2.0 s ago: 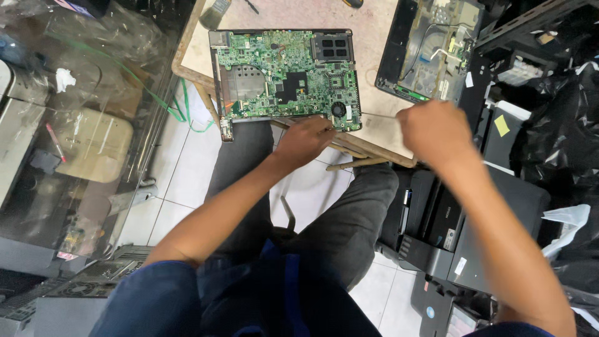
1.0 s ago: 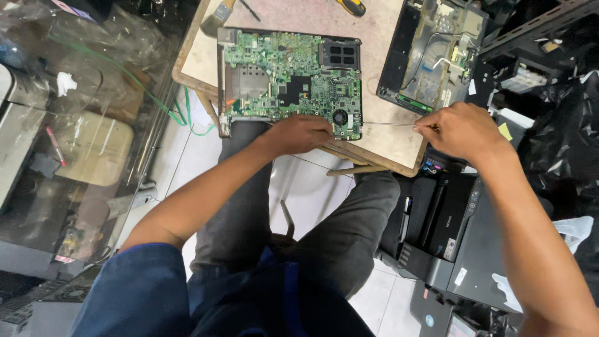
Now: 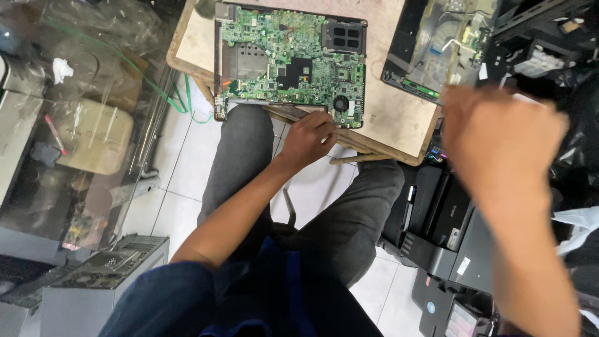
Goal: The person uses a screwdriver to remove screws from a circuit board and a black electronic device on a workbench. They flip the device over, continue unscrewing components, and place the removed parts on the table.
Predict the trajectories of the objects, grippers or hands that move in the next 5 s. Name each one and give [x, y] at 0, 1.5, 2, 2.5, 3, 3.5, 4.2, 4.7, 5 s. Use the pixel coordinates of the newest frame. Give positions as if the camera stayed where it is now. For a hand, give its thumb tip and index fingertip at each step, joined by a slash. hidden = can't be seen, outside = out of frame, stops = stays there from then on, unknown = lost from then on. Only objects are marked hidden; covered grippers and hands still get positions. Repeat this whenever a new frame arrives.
black laptop base with green motherboard: [290, 62] [286, 66] [285, 66] [286, 65] [286, 65] [286, 70] [284, 65] [288, 75] [287, 74]
long screwdriver with yellow striped handle: hidden [341, 170] [347, 168] [355, 169] [356, 173] [354, 167] [363, 162] [370, 162] [382, 164]
left hand: [335, 132]/[331, 140] [331, 133]/[328, 139] [334, 131]/[332, 134] [353, 128]/[349, 131] [349, 128]/[350, 130] [351, 135]/[350, 135] [290, 117]/[282, 59] [298, 122]/[287, 64] [299, 128]/[282, 61]
right hand: [452, 104]/[481, 117] [345, 191]/[335, 188] [351, 191]/[343, 185] [359, 188]/[351, 180] [358, 187]/[348, 182] [356, 187]/[349, 181] [370, 181]/[365, 175] [380, 181]/[376, 172] [388, 184]/[385, 166]

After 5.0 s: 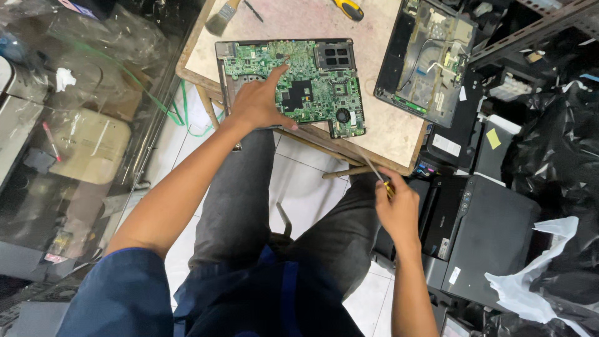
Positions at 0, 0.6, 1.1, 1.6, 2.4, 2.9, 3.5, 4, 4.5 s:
black laptop base with green motherboard: [290, 86] [288, 86] [287, 88] [292, 84] [309, 74] [320, 69] [320, 65] [323, 64] [326, 69]
long screwdriver with yellow striped handle: [376, 172] [393, 160] [393, 154] [387, 127] [388, 86] [390, 88] [391, 87] [396, 89] [407, 98]
left hand: [300, 136]/[286, 75] [299, 131]/[286, 76] [303, 117]/[276, 73] [306, 117]/[284, 72] [310, 114]/[300, 64] [321, 106]/[312, 55] [318, 79]/[298, 28] [309, 42]/[279, 38] [299, 42]/[272, 66]
right hand: [382, 191]/[379, 174] [399, 176]/[403, 171] [402, 164]/[403, 162] [388, 125]/[380, 117] [375, 100]/[375, 101] [381, 98]/[377, 101] [382, 98]/[379, 100] [384, 104]/[381, 104] [389, 116]/[385, 116]

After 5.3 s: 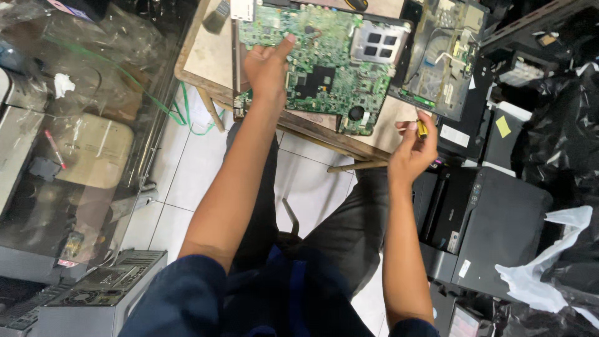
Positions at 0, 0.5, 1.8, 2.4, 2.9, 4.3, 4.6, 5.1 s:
black laptop base with green motherboard: [316, 64] [312, 65] [344, 62] [293, 81] [299, 96] [290, 87] [287, 82] [289, 89]
long screwdriver with yellow striped handle: [418, 118] [434, 142] [424, 172] [356, 162] [365, 155] [357, 120] [333, 128] [366, 167]
left hand: [293, 34]/[267, 58] [285, 35]/[268, 59] [322, 39]/[280, 65] [221, 69]/[237, 46] [255, 107]/[256, 89] [213, 108]/[255, 73] [200, 96]/[242, 68] [196, 102]/[231, 71]
right hand: [416, 129]/[420, 118] [456, 152]/[449, 150] [447, 146]/[442, 154] [365, 123]/[368, 110] [364, 120]/[375, 106] [336, 128]/[349, 107] [315, 141]/[325, 121] [359, 132]/[369, 124]

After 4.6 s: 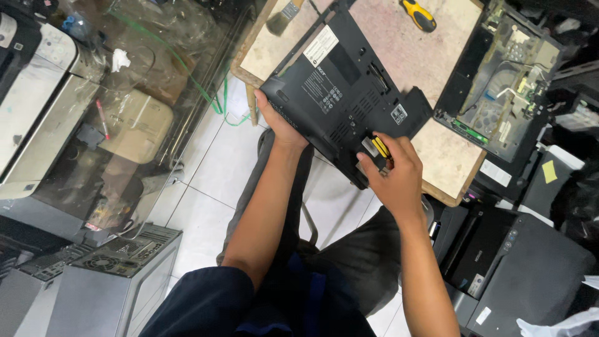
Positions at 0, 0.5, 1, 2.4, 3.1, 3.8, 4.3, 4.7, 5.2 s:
black laptop base with green motherboard: [343, 95] [341, 100] [349, 99] [353, 100] [352, 101] [360, 106] [360, 102] stops
long screwdriver with yellow striped handle: [382, 150] [404, 192] [402, 188] [415, 188] [418, 189] [430, 185] [436, 180] [437, 177] [436, 175]
left hand: [254, 95]/[300, 73] [247, 99]/[286, 73] [246, 99]/[287, 70] [234, 102]/[275, 67] [232, 99]/[267, 67] [237, 99]/[272, 69] [230, 99]/[266, 65] [229, 96]/[265, 65] [233, 111]/[272, 70]
right hand: [360, 160]/[375, 141] [403, 155]/[415, 148] [407, 157]/[412, 155] [419, 163]/[429, 157] [421, 163]/[435, 155] [434, 160]/[443, 151] [442, 153]/[444, 149] [444, 151]/[443, 148] [448, 149]/[444, 148]

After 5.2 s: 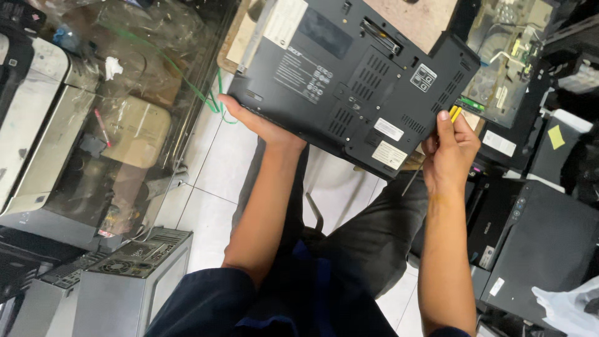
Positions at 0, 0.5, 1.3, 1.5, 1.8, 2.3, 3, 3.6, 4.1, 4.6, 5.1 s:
black laptop base with green motherboard: [352, 81] [359, 80] [357, 68] [354, 65] [350, 68] [350, 71] [343, 81] [335, 78] [333, 69] stops
long screwdriver with yellow striped handle: [433, 148] [430, 147] [436, 146] [435, 145] [433, 144] [425, 144] [419, 155] [432, 88] [386, 49] [363, 47] [369, 41]
left hand: [222, 101]/[258, 58] [232, 112]/[271, 65] [227, 109]/[265, 58] [224, 103]/[263, 56] [224, 100]/[260, 61] [232, 99]/[267, 64] [253, 96]/[282, 70] [299, 84]/[285, 90] [300, 87]/[301, 131] [339, 73]/[353, 57] [358, 62]/[362, 65]
right hand: [443, 120]/[439, 119] [444, 117]/[439, 117] [450, 118]/[446, 118] [447, 117]/[445, 115] [440, 119]/[441, 113] [434, 119]/[434, 111] [433, 117]/[424, 121] [422, 83]/[420, 83] [400, 39]/[397, 44] [364, 38]/[373, 47] [366, 27]/[391, 59]

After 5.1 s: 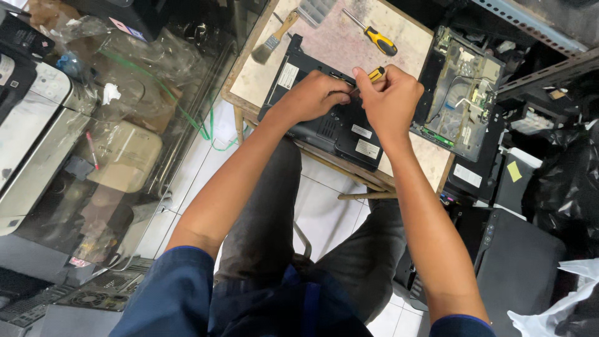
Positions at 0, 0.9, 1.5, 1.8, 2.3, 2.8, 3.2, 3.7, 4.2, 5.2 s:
long screwdriver with yellow striped handle: [362, 86] [364, 79] [363, 78] [365, 80] [360, 76] [386, 76] [387, 109] [381, 107] stops
left hand: [352, 102]/[356, 105] [355, 104]/[356, 100] [356, 106]/[357, 97] [361, 113]/[354, 103] [355, 107]/[350, 100] [327, 109]/[333, 101] [324, 119]/[328, 109] [333, 113]/[323, 96] [332, 116]/[325, 115] [340, 123]/[318, 103]
right hand: [359, 75]/[381, 102] [355, 83]/[359, 52] [365, 75]/[364, 71] [365, 77]/[365, 75] [354, 83]/[359, 82] [390, 72]/[396, 75] [404, 109]/[405, 109] [387, 119]/[391, 121] [375, 121]/[384, 124] [370, 125]/[380, 125]

